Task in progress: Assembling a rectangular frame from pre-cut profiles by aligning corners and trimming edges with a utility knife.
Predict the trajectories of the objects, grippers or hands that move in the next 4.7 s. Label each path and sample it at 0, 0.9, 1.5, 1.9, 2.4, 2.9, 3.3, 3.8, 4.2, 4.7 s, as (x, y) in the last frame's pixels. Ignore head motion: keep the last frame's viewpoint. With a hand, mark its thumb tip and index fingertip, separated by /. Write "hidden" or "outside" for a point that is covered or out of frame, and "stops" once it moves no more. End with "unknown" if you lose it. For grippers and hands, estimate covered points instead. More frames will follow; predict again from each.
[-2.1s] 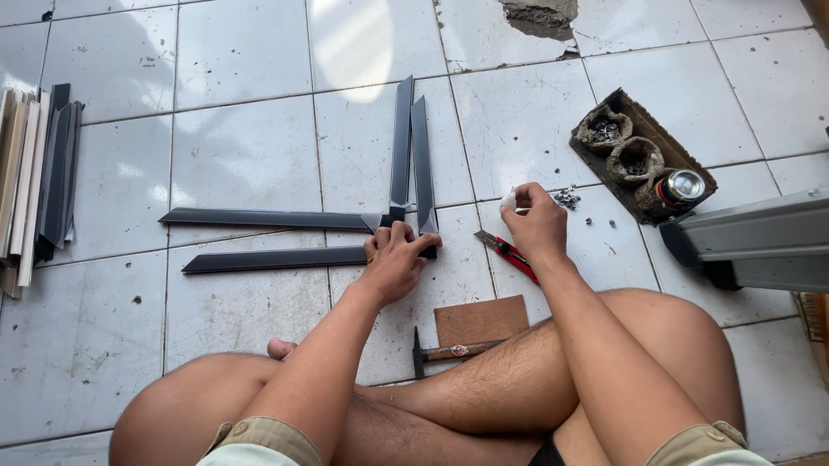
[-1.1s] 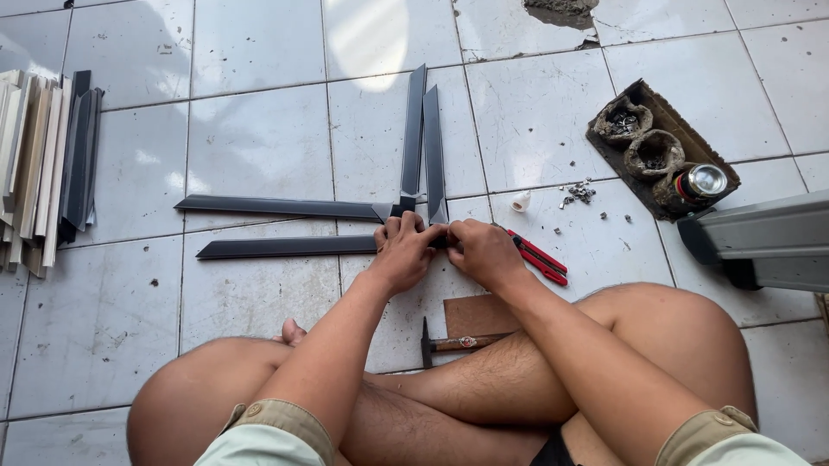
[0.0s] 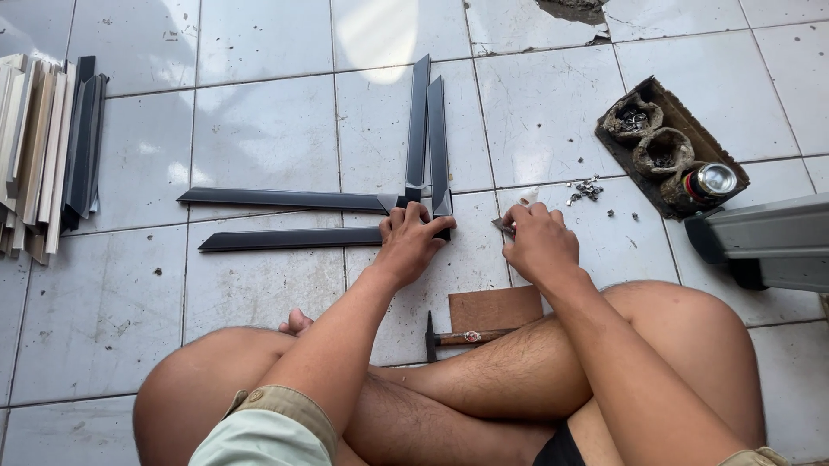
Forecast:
dark gray L-shaped frame half: (319, 237) (344, 230) (351, 236) (351, 236) (351, 236) (351, 236) (349, 237) (347, 237) (344, 227) (333, 237)
red utility knife: (508, 229) (487, 237) (488, 218) (489, 221) (489, 224) (488, 225) (483, 227) (504, 252) (528, 245) (550, 261)
left hand: (439, 240)/(453, 223) (455, 211)/(471, 194) (465, 207)/(477, 190) (465, 208)/(477, 188) (465, 208)/(478, 189) (465, 207)/(477, 190) (464, 209)/(477, 190) (460, 211)/(475, 194) (453, 237)/(477, 208) (440, 252)/(460, 213)
right hand: (513, 246)/(511, 225) (480, 247)/(487, 247) (481, 235)/(491, 234) (480, 236)/(490, 236) (480, 235)/(491, 234) (482, 234)/(492, 237) (476, 232)/(487, 234) (494, 256)/(505, 255) (537, 244)/(525, 227) (482, 234)/(472, 231)

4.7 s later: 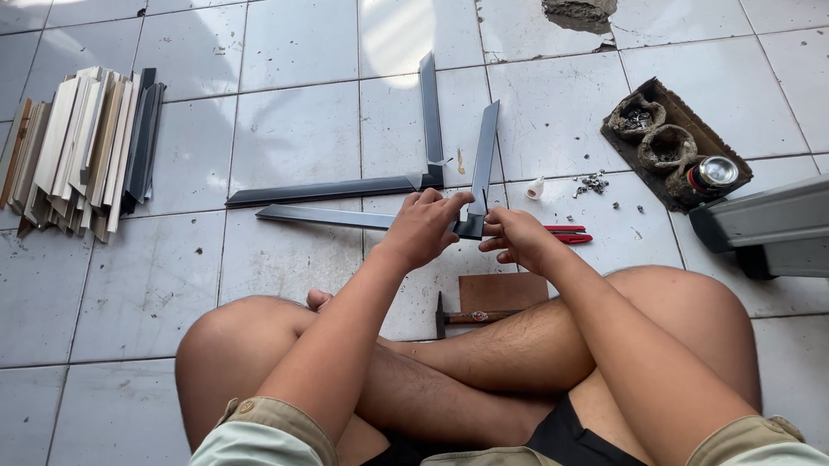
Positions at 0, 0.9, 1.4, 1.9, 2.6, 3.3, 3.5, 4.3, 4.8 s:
dark gray L-shaped frame half: (352, 219) (345, 209) (352, 91) (364, 91) (367, 84) (369, 81) (371, 76) (395, 73) (404, 91)
small white glue bottle: (535, 190) (535, 190) (535, 190) (535, 190) (535, 190) (535, 190) (535, 190) (483, 192) (457, 213)
left hand: (450, 235)/(469, 198) (421, 220)/(401, 227) (419, 197)/(393, 164) (411, 194)/(375, 149) (437, 225)/(431, 195) (430, 222)/(426, 200) (431, 224)/(427, 203) (429, 225)/(432, 203) (424, 227)/(430, 205)
right hand: (490, 219)/(482, 219) (470, 205)/(462, 219) (452, 236)/(448, 214) (448, 233)/(440, 205) (438, 232)/(434, 202) (438, 241)/(428, 214) (492, 207)/(472, 183) (474, 198)/(470, 193) (452, 228)/(448, 219)

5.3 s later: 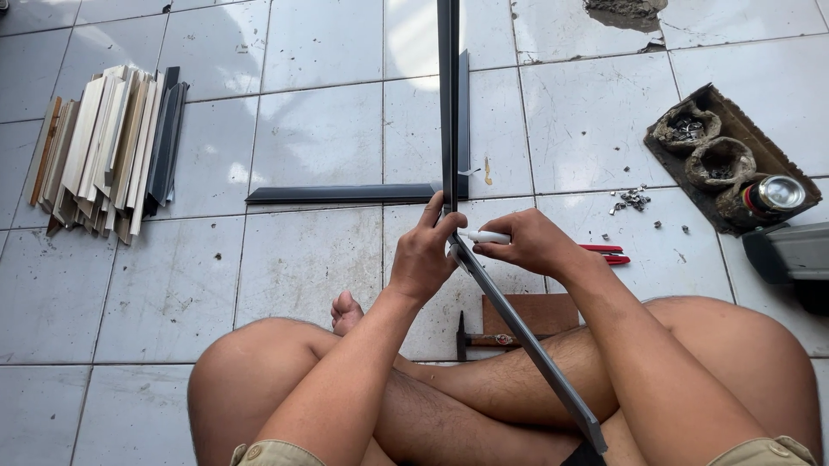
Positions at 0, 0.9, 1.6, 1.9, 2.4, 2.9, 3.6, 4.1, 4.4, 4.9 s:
dark gray L-shaped frame half: (448, 104) (454, 104) (445, 101) (444, 97) (439, 94) (407, 98) (403, 142) (399, 143) (399, 142) (396, 108)
small white glue bottle: (490, 237) (487, 236) (500, 233) (543, 198) (569, 215) stops
left hand: (454, 244)/(462, 225) (453, 245)/(463, 226) (453, 245)/(461, 225) (454, 245)/(462, 224) (456, 243)/(463, 222) (463, 234)/(455, 212) (495, 262)/(466, 203) (497, 263)/(464, 206) (495, 261)/(463, 206) (489, 260)/(456, 206)
right hand: (482, 250)/(477, 237) (481, 249)/(477, 242) (489, 246)/(486, 236) (536, 201)/(539, 191) (581, 219)/(596, 183) (474, 262)/(468, 236) (516, 212)/(511, 232) (518, 214)/(512, 229) (517, 216)/(513, 230) (498, 230)/(504, 248)

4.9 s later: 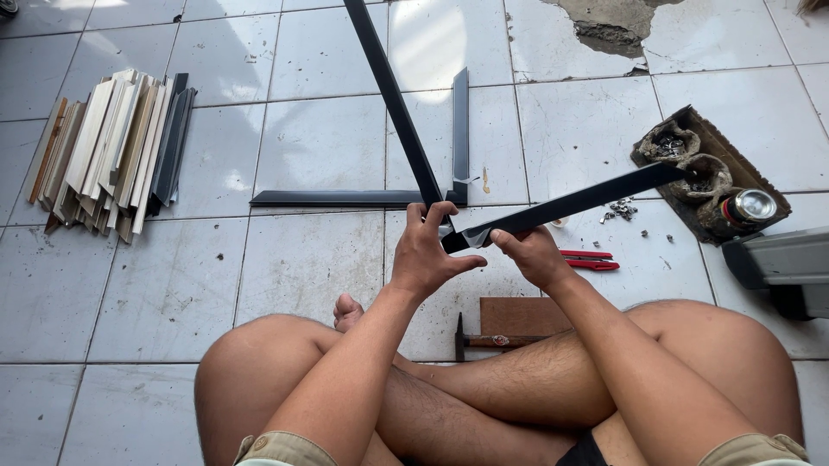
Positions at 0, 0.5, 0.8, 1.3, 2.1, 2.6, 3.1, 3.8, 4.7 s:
dark gray L-shaped frame half: (399, 114) (393, 105) (357, 125) (350, 157) (359, 168) (360, 166) (360, 167) (351, 179) (356, 176)
small white glue bottle: (558, 223) (558, 223) (558, 223) (562, 212) (505, 220) (505, 222) (509, 220) hidden (574, 216)
left hand: (485, 261)/(453, 208) (461, 244)/(450, 208) (463, 238)/(444, 212) (482, 247)/(441, 208) (484, 251)/(453, 204) (482, 252)/(453, 204) (482, 252)/(452, 204) (478, 246)/(443, 205) (466, 238)/(451, 203)
right hand: (493, 232)/(499, 250) (466, 262)/(468, 247) (474, 265)/(467, 243) (553, 215)/(556, 207) (493, 233)/(493, 229) (491, 235)/(494, 231) (496, 232)/(498, 230) (561, 225)/(564, 210) (496, 237)/(470, 200)

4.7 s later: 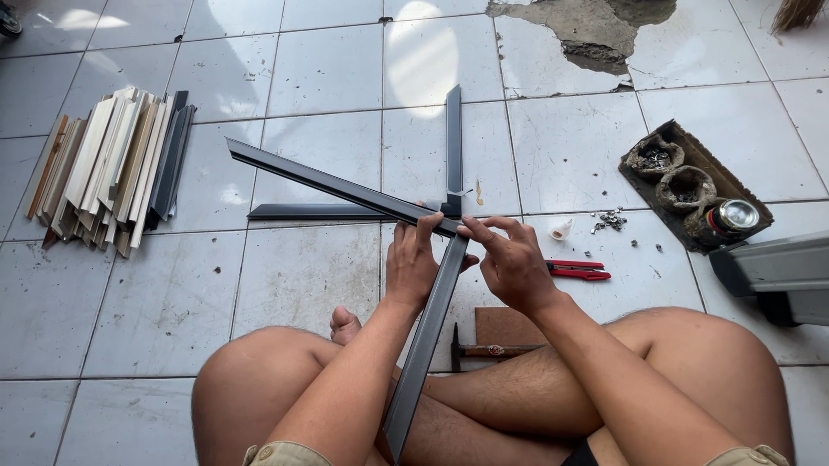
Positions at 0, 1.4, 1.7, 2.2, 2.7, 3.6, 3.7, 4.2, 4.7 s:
dark gray L-shaped frame half: (350, 192) (413, 174) (391, 181) (415, 170) (396, 198) (381, 234) (380, 240) (366, 183) (465, 236)
dark gray L-shaped frame half: (352, 212) (352, 212) (352, 212) (352, 212) (351, 219) (318, 238) (323, 236) (320, 228) (320, 228)
left hand: (459, 252)/(443, 217) (421, 202)/(400, 211) (423, 214)/(428, 221) (427, 244)/(426, 217) (430, 253)/(409, 223) (407, 279)/(397, 264) (411, 282)/(407, 258) (429, 193)/(433, 185) (447, 241)/(437, 192)
right hand: (488, 251)/(462, 214) (525, 206)/(504, 215) (515, 207)/(495, 218) (546, 198)/(524, 213) (534, 204)/(516, 223) (521, 205)/(509, 227) (518, 205)/(509, 229) (533, 195)/(496, 209) (481, 228)/(456, 263)

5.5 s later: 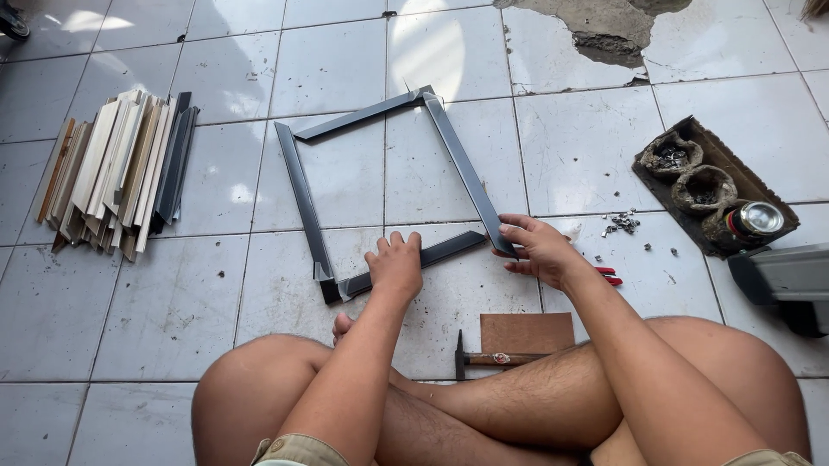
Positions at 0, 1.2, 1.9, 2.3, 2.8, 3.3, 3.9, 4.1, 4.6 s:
left hand: (404, 268)/(413, 249) (472, 263)/(462, 254) (443, 256)/(440, 262) (431, 258)/(425, 252) (426, 264)/(436, 249) (460, 249)/(451, 233) (454, 248)/(452, 234) (449, 251)/(454, 234) (454, 259)/(459, 237)
right hand: (500, 228)/(501, 218) (482, 226)/(467, 248) (473, 241)/(465, 237) (466, 263)/(459, 244) (490, 264)/(502, 254) (469, 258)/(485, 248) (477, 250)/(471, 243) (481, 258)/(467, 245) (482, 231)/(487, 239)

